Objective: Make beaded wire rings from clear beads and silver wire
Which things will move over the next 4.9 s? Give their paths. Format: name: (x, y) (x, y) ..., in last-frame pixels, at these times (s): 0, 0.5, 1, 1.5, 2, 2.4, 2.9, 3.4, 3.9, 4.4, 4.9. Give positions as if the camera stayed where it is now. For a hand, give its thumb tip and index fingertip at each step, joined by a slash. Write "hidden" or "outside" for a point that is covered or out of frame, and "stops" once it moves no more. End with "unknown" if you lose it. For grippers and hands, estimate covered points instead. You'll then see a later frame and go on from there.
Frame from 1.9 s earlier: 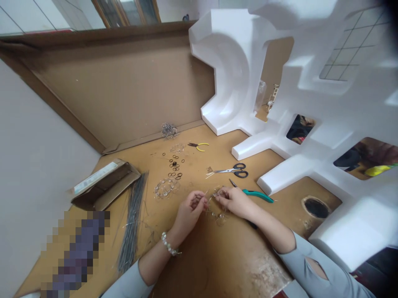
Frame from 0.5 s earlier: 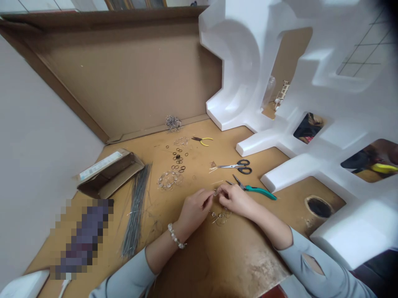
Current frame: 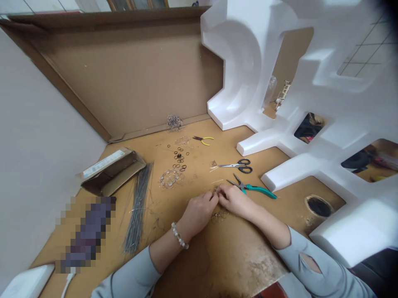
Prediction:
beaded wire ring with loops: (219, 211) (220, 206) (217, 210) (218, 206) (216, 206) (214, 208) (216, 210) (215, 210) (215, 210) (212, 208) (210, 207)
left hand: (211, 201)/(215, 199) (210, 194)/(214, 195) (213, 199)/(213, 201) (208, 192)/(211, 195) (208, 190)/(209, 193) (209, 193)/(208, 196) (206, 197)/(208, 199) (206, 197)/(208, 200) (208, 195)/(209, 197) (206, 187)/(210, 191) (207, 187)/(208, 191)

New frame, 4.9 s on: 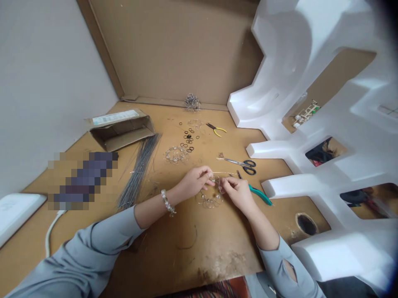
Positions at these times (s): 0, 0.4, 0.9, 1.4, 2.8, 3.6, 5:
green-handled pliers: (252, 189) (252, 189) (252, 189) (241, 193) (243, 201) stops
left hand: (214, 174)/(213, 179) (213, 170)/(213, 174) (213, 174)/(214, 178) (214, 174)/(213, 179) (216, 175)/(218, 182) stops
right hand: (222, 180)/(220, 189) (225, 181)/(223, 186) (233, 188)/(230, 184) (246, 207)/(247, 184) (262, 208)/(256, 195) (263, 206)/(256, 197) (265, 206)/(258, 198)

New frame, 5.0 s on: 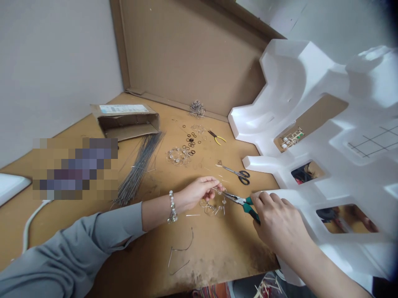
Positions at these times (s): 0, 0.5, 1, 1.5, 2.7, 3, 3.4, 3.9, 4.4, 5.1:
left hand: (220, 181)/(220, 188) (221, 182)/(220, 188) (219, 182)/(219, 188) (219, 182)/(220, 189) (220, 182)/(221, 189) (220, 183)/(220, 190) (221, 185)/(223, 192) (222, 184)/(221, 191) (222, 189)/(222, 195) (223, 189)/(221, 197)
right hand: (261, 213)/(255, 206) (263, 215)/(256, 206) (263, 216)/(257, 207) (262, 216)/(257, 208) (262, 220)/(256, 211) (263, 220)/(257, 213) (264, 221)/(259, 216) (265, 223)/(260, 212) (265, 222)/(260, 215) (262, 223)/(252, 211)

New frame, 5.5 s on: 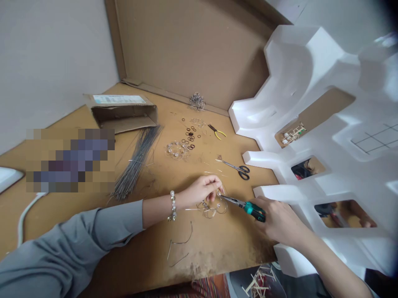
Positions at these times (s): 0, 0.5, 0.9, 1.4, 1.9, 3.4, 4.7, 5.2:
beaded wire ring with loops: (213, 204) (214, 203) (209, 212) (200, 214) (202, 216) (194, 221) (192, 201) (190, 207)
left hand: (223, 184)/(221, 192) (224, 185)/(225, 192) (214, 191)/(215, 195) (213, 184)/(209, 185) (193, 214)/(179, 217) (191, 204)/(190, 206) (194, 183)/(193, 186) (194, 186)/(191, 189)
right hand: (257, 217)/(251, 211) (260, 220)/(255, 215) (258, 221)/(256, 216) (241, 210)/(246, 204) (207, 192)/(207, 193) (206, 207)/(206, 207) (202, 191)/(199, 192) (202, 194)/(201, 198)

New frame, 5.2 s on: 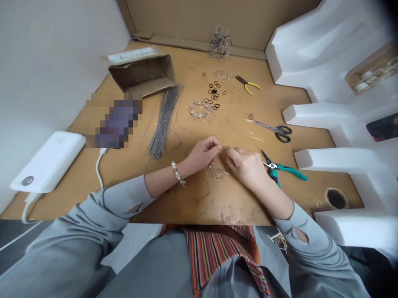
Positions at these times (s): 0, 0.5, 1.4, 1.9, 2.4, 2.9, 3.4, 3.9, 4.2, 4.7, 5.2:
beaded wire ring with loops: (218, 168) (222, 167) (220, 167) (219, 168) (219, 170) (219, 170) (219, 167) (222, 168) (222, 168) (226, 171) (226, 170)
left hand: (221, 148)/(219, 150) (223, 151)/(222, 153) (225, 150)/(221, 153) (225, 151)/(222, 154) (225, 151)/(222, 154) (225, 152)/(222, 154) (225, 151)/(222, 154) (225, 153)/(225, 154) (226, 147)/(228, 147) (227, 147)/(218, 154) (227, 144)/(218, 156)
right hand: (230, 156)/(230, 161) (228, 155)/(227, 158) (231, 157)/(222, 156) (229, 157)/(222, 159) (226, 160)/(221, 164) (228, 162)/(223, 157) (237, 152)/(229, 151) (235, 145)/(227, 146) (232, 151)/(230, 130) (234, 152)/(227, 153) (238, 151)/(228, 145)

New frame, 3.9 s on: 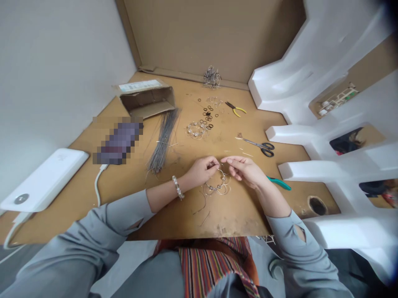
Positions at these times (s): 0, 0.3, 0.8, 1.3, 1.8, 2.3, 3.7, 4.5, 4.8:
right hand: (227, 160)/(221, 161) (224, 165)/(222, 147) (227, 166)/(221, 167) (229, 165)/(221, 160) (229, 165)/(222, 163) (230, 165)/(223, 163) (227, 168)/(224, 169) stops

